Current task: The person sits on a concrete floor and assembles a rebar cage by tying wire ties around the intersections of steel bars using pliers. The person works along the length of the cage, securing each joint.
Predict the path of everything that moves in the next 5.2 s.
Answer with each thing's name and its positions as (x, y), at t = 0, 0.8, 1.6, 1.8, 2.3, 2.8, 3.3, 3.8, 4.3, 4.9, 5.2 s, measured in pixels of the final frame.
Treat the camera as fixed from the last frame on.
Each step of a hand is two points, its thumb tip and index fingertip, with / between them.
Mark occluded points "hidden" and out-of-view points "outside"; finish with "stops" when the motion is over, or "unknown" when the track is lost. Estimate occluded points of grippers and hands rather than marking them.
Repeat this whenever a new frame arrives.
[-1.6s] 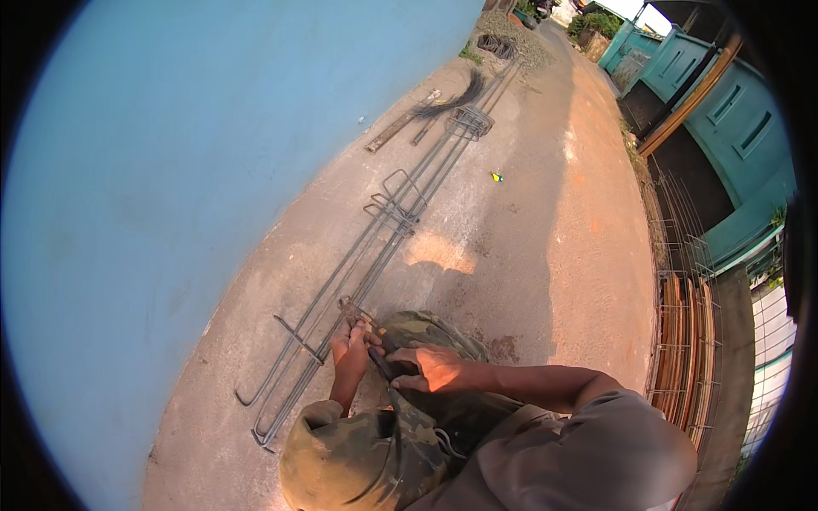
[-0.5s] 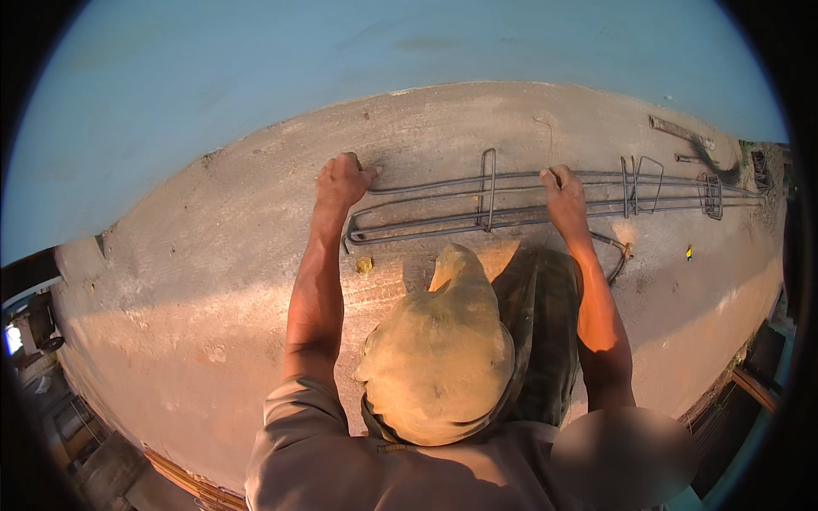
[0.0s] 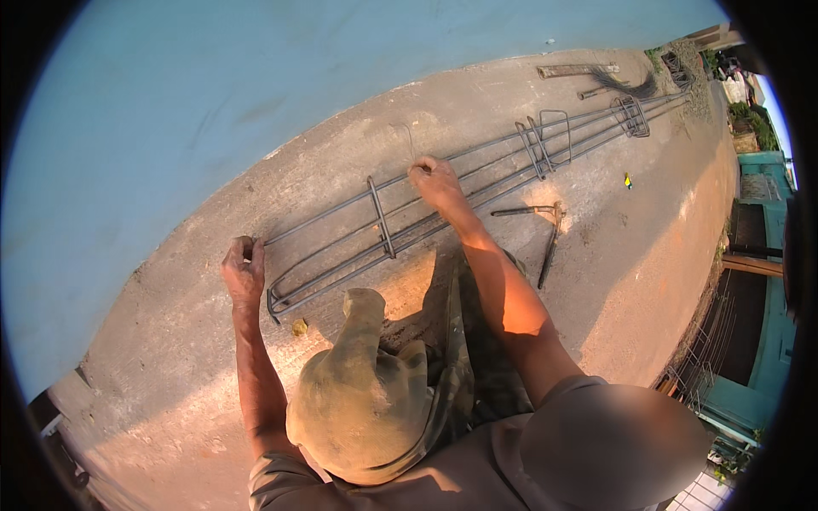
long rebar cage: (454, 198) (431, 197) (437, 201) (435, 202) (427, 202) (432, 197) (445, 191) (434, 194) (434, 195) (439, 195) (434, 191)
thin tie wire: (412, 143) (410, 129) (421, 133) (419, 132) (410, 134) (395, 142) (379, 151) (362, 160) (370, 181) (379, 187) (367, 188)
left hand: (258, 242)/(251, 245) (386, 164)/(375, 162) (380, 174)/(372, 187) (374, 174)/(370, 183) (362, 180)/(366, 175) (362, 178)/(370, 174) (360, 175)/(361, 180) (361, 180)/(367, 169) (358, 175)/(370, 177) (374, 195)/(376, 182) (360, 203)/(362, 185)
right hand: (411, 173)/(415, 164) (401, 165)/(407, 162) (405, 166)/(412, 166) (403, 166)/(410, 164) (403, 167)/(405, 162) (441, 225)/(452, 222) (410, 215)/(414, 211) (379, 189)/(370, 191) (375, 197)/(374, 189) (387, 198)/(391, 198) (382, 204)/(383, 200)

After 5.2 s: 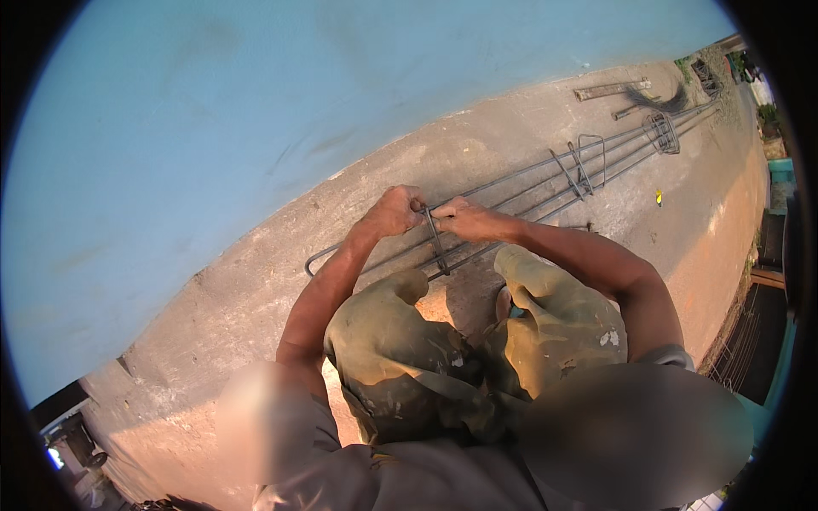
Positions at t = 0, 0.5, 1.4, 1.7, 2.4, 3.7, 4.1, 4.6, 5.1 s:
steel pincer pliers: (583, 239) (583, 239) (583, 239) (583, 239) (583, 239) (546, 182) (467, 179) (428, 174) (422, 180)
long rebar cage: (486, 212) (482, 211) (490, 211) (531, 198) (476, 224) (471, 226) (465, 228) (452, 236) (440, 243)
thin tie wire: (427, 208) (426, 210) (429, 191) (442, 213) (443, 126) (482, 151) (501, 140) (500, 103) (493, 77)
left hand: (420, 222)/(422, 205) (413, 218)/(409, 195) (427, 207)/(403, 187) (425, 209)/(420, 208) (419, 186)/(413, 198) (322, 265)/(317, 261) (327, 261)/(322, 259) stops
right hand: (440, 223)/(441, 219) (441, 230)/(449, 226) (442, 183)/(444, 182) (446, 230)/(453, 243) (547, 284)/(559, 277) (547, 187)/(549, 195) (513, 160)/(488, 158) (473, 151)/(449, 152) (458, 147)/(455, 147)

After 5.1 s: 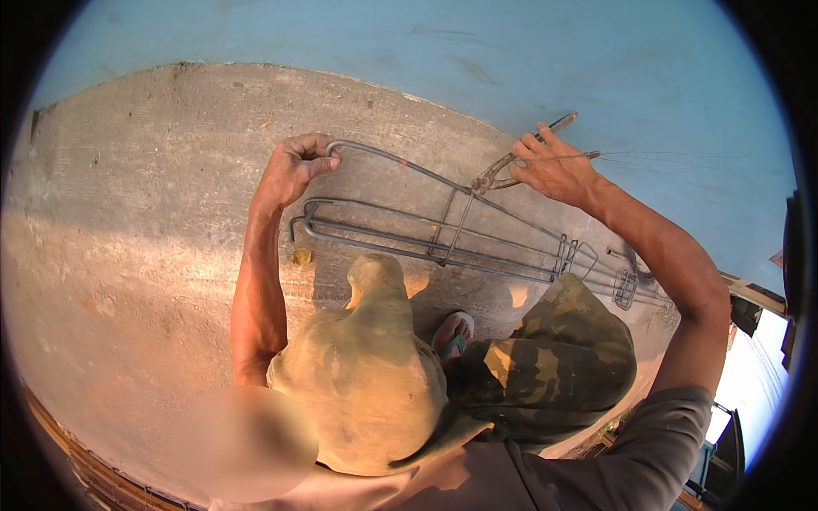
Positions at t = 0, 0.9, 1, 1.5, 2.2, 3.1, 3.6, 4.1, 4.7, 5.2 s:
steel pincer pliers: (509, 170) (529, 175) (570, 157) (532, 168) (542, 167) (547, 183) (539, 230) (577, 238) (577, 289) (539, 324)
thin tie wire: (607, 156) (567, 101) (551, 84) (656, 114) (664, 170) (674, 159) (632, 179) (581, 202) (607, 274) hidden
left hand: (339, 163)/(335, 157) (532, 197)/(521, 185) (529, 194)/(521, 186) (547, 193)/(535, 175) (544, 195)/(529, 184) (543, 212)/(535, 192) (548, 214)/(541, 180) (582, 204)/(563, 185) (607, 278)/(595, 278) (571, 345)/(561, 348)
right hand: (532, 172)/(529, 169) (544, 187)/(534, 174) (547, 180)/(535, 162) (556, 179)/(551, 160) (560, 167)/(568, 161) (566, 192)/(570, 185) (577, 248)/(585, 258) (577, 280)/(572, 282) (578, 320)/(566, 306) (549, 348)/(541, 354)

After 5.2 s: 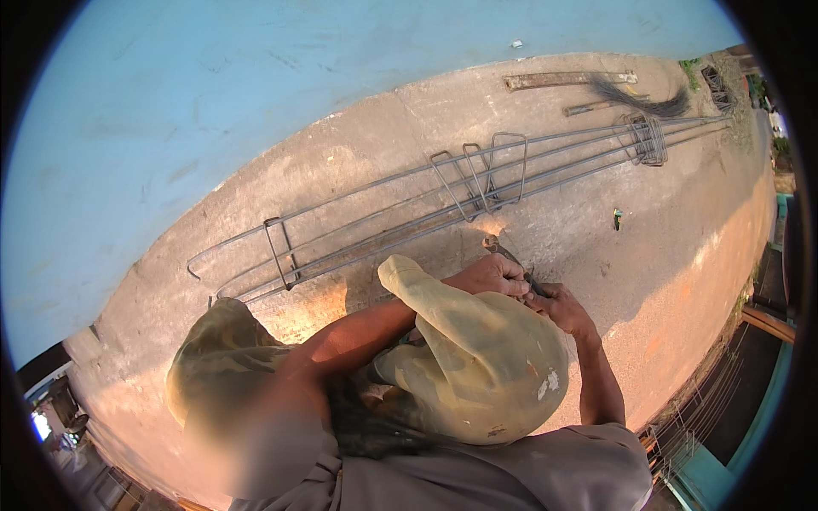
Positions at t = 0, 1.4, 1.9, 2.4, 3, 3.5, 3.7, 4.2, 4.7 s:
steel pincer pliers: (514, 264) (591, 212) stops
long rebar cage: (396, 215) (396, 215) (396, 215) (396, 215) (394, 208) (424, 199) (410, 198) (400, 209) (399, 211)
rectangular steel stirrup: (450, 185) (384, 210) (396, 207) (393, 210) (381, 216) (384, 221) (382, 216) (387, 220) (384, 213)
left hand: (528, 289)/(517, 298) (364, 180)/(367, 178) (392, 172)/(384, 176) (388, 175)/(384, 178) (376, 177)/(371, 180) (378, 176)/(375, 181) (377, 173)/(372, 182) (386, 177)/(381, 183) (371, 170)/(379, 177)
right hand: (530, 294)/(530, 304) (400, 242)/(407, 239) (404, 244)/(412, 242) (404, 247)/(412, 244) (396, 191)/(396, 189) (384, 188)/(380, 192) (383, 189)/(380, 189) (380, 197)/(381, 187) (381, 199)/(381, 188)

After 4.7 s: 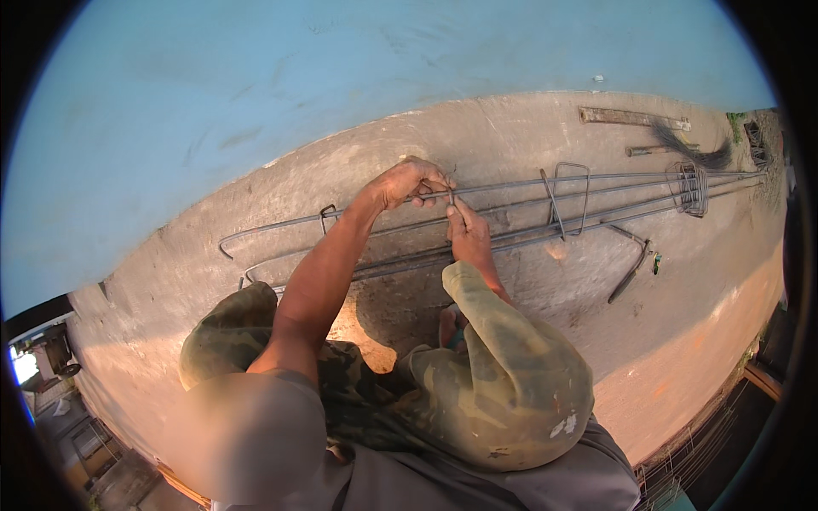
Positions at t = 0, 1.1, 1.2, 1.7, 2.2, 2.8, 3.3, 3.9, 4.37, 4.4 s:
steel pincer pliers: (636, 253) (636, 253) (636, 253) (636, 253) (636, 253) (636, 253) (636, 253) (631, 252) (606, 266) (599, 262)
thin tie wire: (452, 179) (443, 191) (443, 188) (446, 175) (448, 171) (456, 184) (461, 188) (467, 89) stops
left hand: (446, 177)/(450, 184) (436, 192)/(437, 179) (436, 193)/(440, 166) (440, 170)/(439, 142) (431, 172)/(425, 146) (448, 195)/(447, 188) (452, 191)/(453, 187) (448, 180)/(437, 185) (452, 186)/(446, 188) (452, 187)/(447, 188)
right hand: (450, 208)/(449, 196) (447, 209)/(443, 200) (447, 208)/(443, 201) (451, 207)/(450, 196) (450, 207)/(447, 196) (469, 207)/(473, 205) (465, 205)/(472, 209) (617, 271)/(625, 280) (613, 295)/(621, 302) (600, 291)/(609, 299)

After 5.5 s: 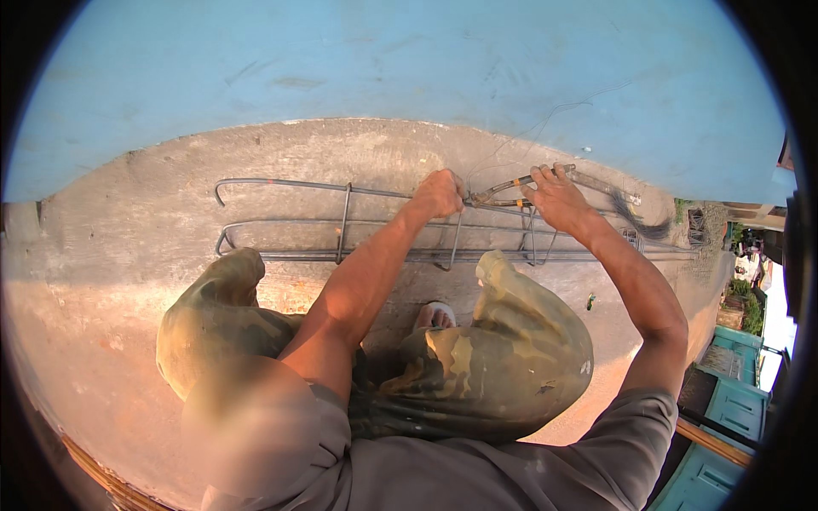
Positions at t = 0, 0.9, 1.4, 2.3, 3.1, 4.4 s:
steel pincer pliers: (509, 192) (504, 187) (524, 181) (520, 177) (511, 166) (552, 219)
thin tie wire: (543, 130) (563, 126) (561, 107) (613, 139) (582, 107) hidden
left hand: (463, 211)/(459, 201) (462, 212)/(457, 199) (516, 193)/(512, 179) (509, 203)/(502, 191) (517, 192)/(501, 178) (531, 158)/(515, 156)
right hand: (541, 200)/(526, 185) (536, 184)/(524, 178) (541, 191)/(533, 171) (544, 178)/(539, 166) (538, 174)/(533, 169) (557, 245)/(554, 248)

